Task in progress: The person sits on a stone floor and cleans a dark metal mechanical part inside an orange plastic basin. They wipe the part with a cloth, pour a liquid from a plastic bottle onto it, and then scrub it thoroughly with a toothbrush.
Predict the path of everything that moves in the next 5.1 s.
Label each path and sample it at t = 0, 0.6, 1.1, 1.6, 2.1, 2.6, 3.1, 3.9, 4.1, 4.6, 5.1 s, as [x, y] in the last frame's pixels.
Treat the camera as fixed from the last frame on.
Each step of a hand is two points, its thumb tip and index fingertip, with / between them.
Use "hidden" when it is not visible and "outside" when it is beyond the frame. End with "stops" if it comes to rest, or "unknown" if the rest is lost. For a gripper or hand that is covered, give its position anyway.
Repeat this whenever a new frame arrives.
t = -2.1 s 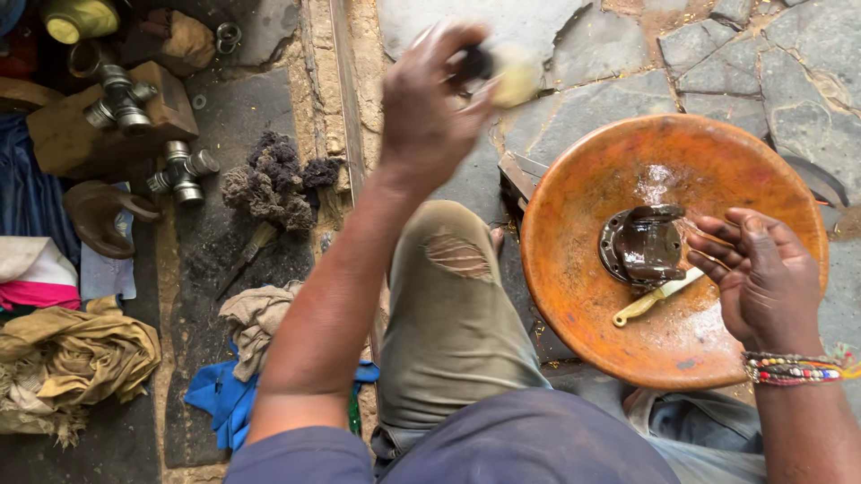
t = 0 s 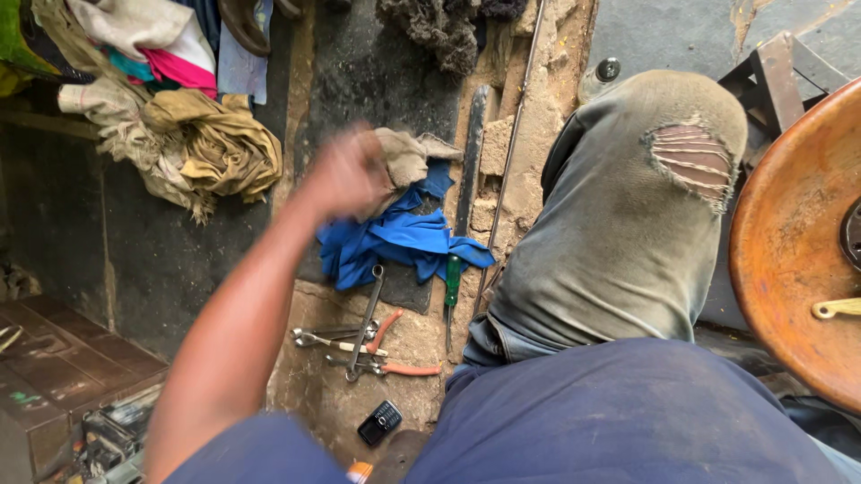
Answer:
dark metal flange yoke: [852, 235] [852, 235] [852, 235] [852, 235] [852, 235] outside outside outside outside stops
yellow-handled knife: [839, 308] [839, 308] [839, 308] [839, 308] [839, 308] [839, 308] [839, 308] outside outside outside [755, 98]
dark-handled paintbrush: hidden [353, 329] [291, 353] [539, 70] outside outside outside outside outside stops
cream toothbrush: hidden hidden [337, 372] [604, 178] outside outside outside outside outside outside outside
left hand: [374, 176]/[397, 149] [342, 350]/[344, 330] [312, 344]/[298, 348] [536, 80]/[522, 36] outside outside outside outside outside outside [730, 119]/[733, 103]

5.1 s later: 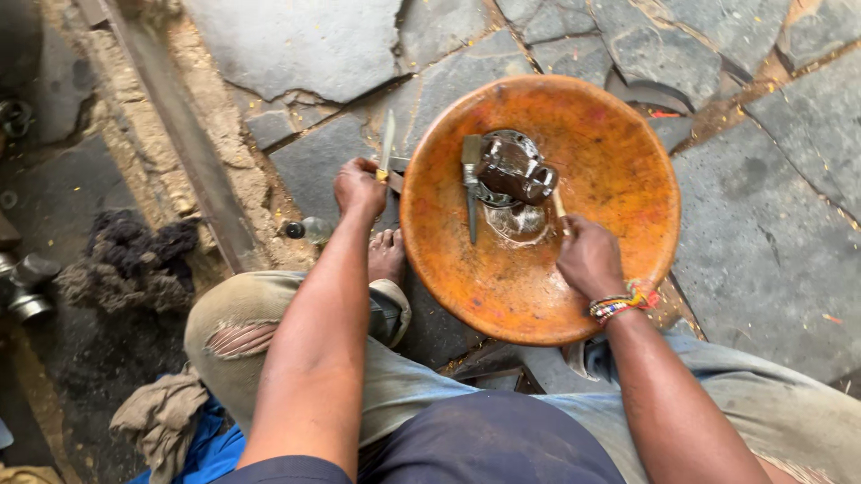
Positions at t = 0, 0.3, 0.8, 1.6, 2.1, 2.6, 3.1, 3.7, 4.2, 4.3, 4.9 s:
dark metal flange yoke: [514, 169] [514, 169] [514, 169] [543, 176] [544, 181] [537, 188] [535, 186] [534, 167] [542, 170] [545, 165] [544, 186]
cream toothbrush: [560, 210] [555, 214] [532, 213] [562, 200] [555, 171] [558, 206] [548, 178] [527, 195] [518, 178] [517, 178] [509, 192]
left hand: [382, 180]/[376, 169] [383, 182]/[375, 164] [392, 114]/[372, 107] [527, 178]/[500, 157] [526, 184]/[507, 166] [524, 179]/[507, 168] [519, 179]/[504, 172] [506, 176]/[507, 176] [505, 180]/[510, 178] [500, 181]/[508, 175] [497, 181]/[510, 178]
right hand: [569, 237]/[567, 218] [571, 242]/[562, 209] [559, 239]/[537, 215] [580, 254]/[567, 220] [570, 221]/[557, 186] [564, 259]/[557, 219] [563, 227]/[553, 198] [542, 231]/[529, 204] [531, 211]/[520, 184] [533, 212]/[521, 189] [527, 234]/[518, 217]

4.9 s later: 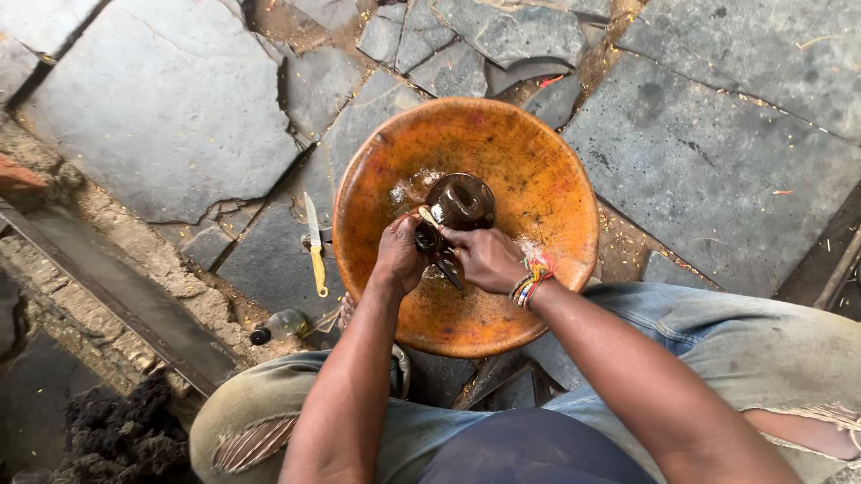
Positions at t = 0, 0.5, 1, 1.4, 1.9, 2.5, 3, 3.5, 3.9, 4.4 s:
dark metal flange yoke: [456, 208] [453, 209] [457, 205] [465, 207] [469, 200] [437, 201] [446, 204] [448, 205] [446, 211] [446, 215]
cream toothbrush: [433, 222] [446, 243] [425, 241] [433, 229] [477, 237] [473, 205] [475, 195] [481, 195] [471, 225] [469, 229]
left hand: [417, 216]/[429, 207] [410, 204]/[427, 200] [396, 204]/[424, 202] [415, 201]/[434, 205] [435, 192]/[431, 201] [427, 217]/[401, 212] [451, 211]/[421, 205] [457, 256]/[414, 182] [455, 257]/[425, 162] [453, 257]/[423, 165]
right hand: [466, 254]/[453, 239] [474, 276]/[460, 259] [444, 270]/[435, 253] [443, 262]/[435, 235] [508, 280]/[493, 256] [494, 245]/[482, 218] [487, 223]/[478, 208] [497, 225]/[480, 193] [504, 248]/[468, 225] [498, 252]/[469, 231]

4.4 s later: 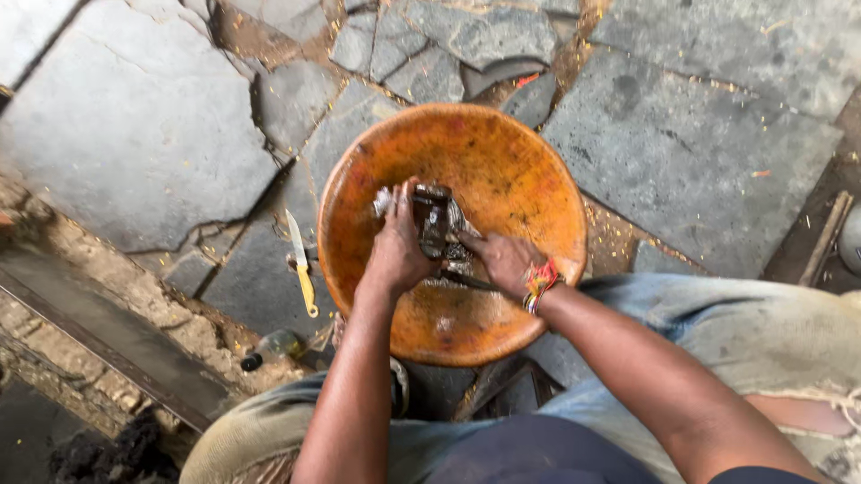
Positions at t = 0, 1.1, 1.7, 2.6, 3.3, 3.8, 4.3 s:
dark metal flange yoke: [435, 222] [434, 187] [438, 202] [434, 199] [427, 209] [432, 214] [433, 216]
left hand: [445, 263]/[407, 173] [458, 238]/[400, 157] [461, 244]/[399, 170] [458, 224]/[392, 193] [451, 226]/[393, 224] [398, 195]/[392, 224] [398, 188]/[383, 208]
right hand: [491, 253]/[461, 234] [481, 233]/[460, 218] [488, 232]/[467, 228] [486, 253]/[485, 257] [489, 233]/[468, 216] [471, 221]/[459, 201] [486, 244]/[470, 226]

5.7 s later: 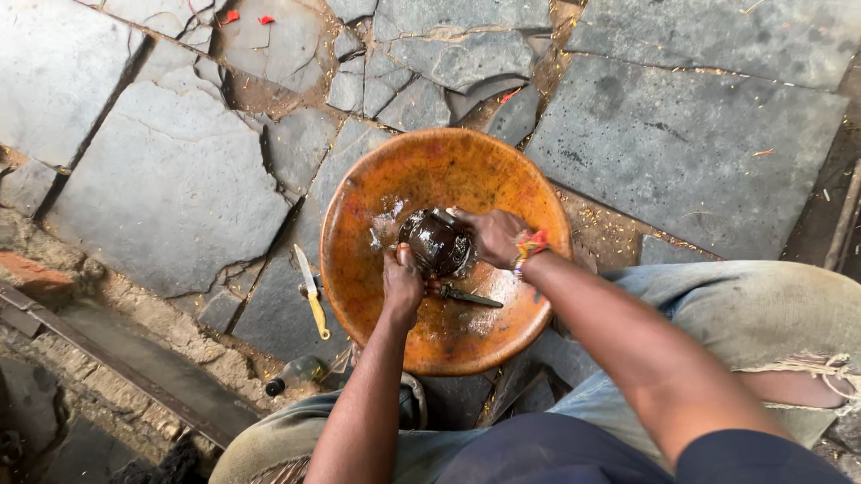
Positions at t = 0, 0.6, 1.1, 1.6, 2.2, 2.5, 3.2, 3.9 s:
cream toothbrush: [455, 214] [460, 247] [462, 258] [476, 255] [460, 267] [464, 268] [474, 260] [460, 268]
left hand: [404, 243]/[403, 247] [404, 239]/[404, 240] [409, 237]/[399, 241] [411, 252]/[413, 250] [428, 269]/[412, 262] [420, 276]/[409, 262] [425, 270]/[414, 262] [433, 271]/[420, 263]
right hand: [488, 228]/[462, 212] [493, 268]/[462, 249] [483, 275]/[465, 259] [481, 258]/[491, 254] [469, 270]/[501, 265] [469, 273]/[508, 260] [490, 262]/[499, 256] [479, 271]/[487, 268]

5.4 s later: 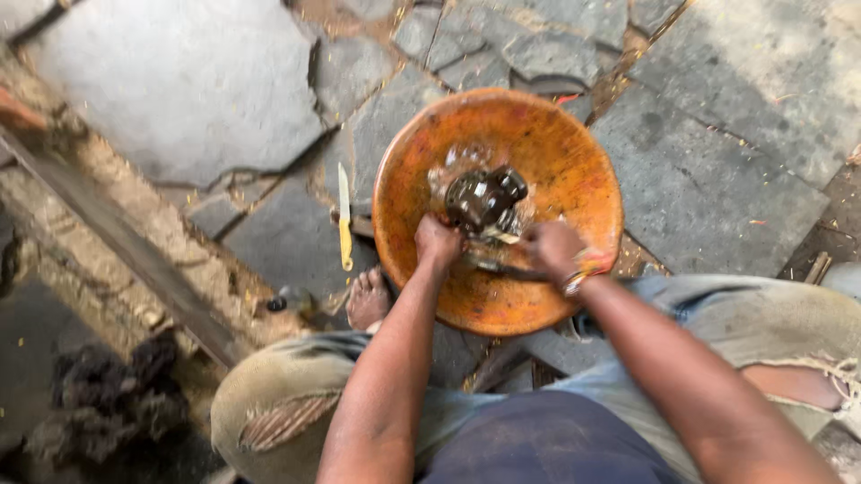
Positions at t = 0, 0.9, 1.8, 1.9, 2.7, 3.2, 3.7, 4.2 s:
cream toothbrush: [503, 237] [509, 231] [520, 212] [512, 190] [461, 198] [493, 177] [487, 181] [476, 187]
left hand: [458, 235]/[447, 228] [460, 193]/[442, 212] [476, 219]/[443, 211] stops
right hand: [519, 245]/[525, 244] [531, 253]/[516, 241] [528, 218]/[529, 214] [514, 199]/[516, 194] [484, 173]/[486, 166] [511, 172]/[520, 162] [515, 171]/[519, 166] [507, 181]/[514, 169]

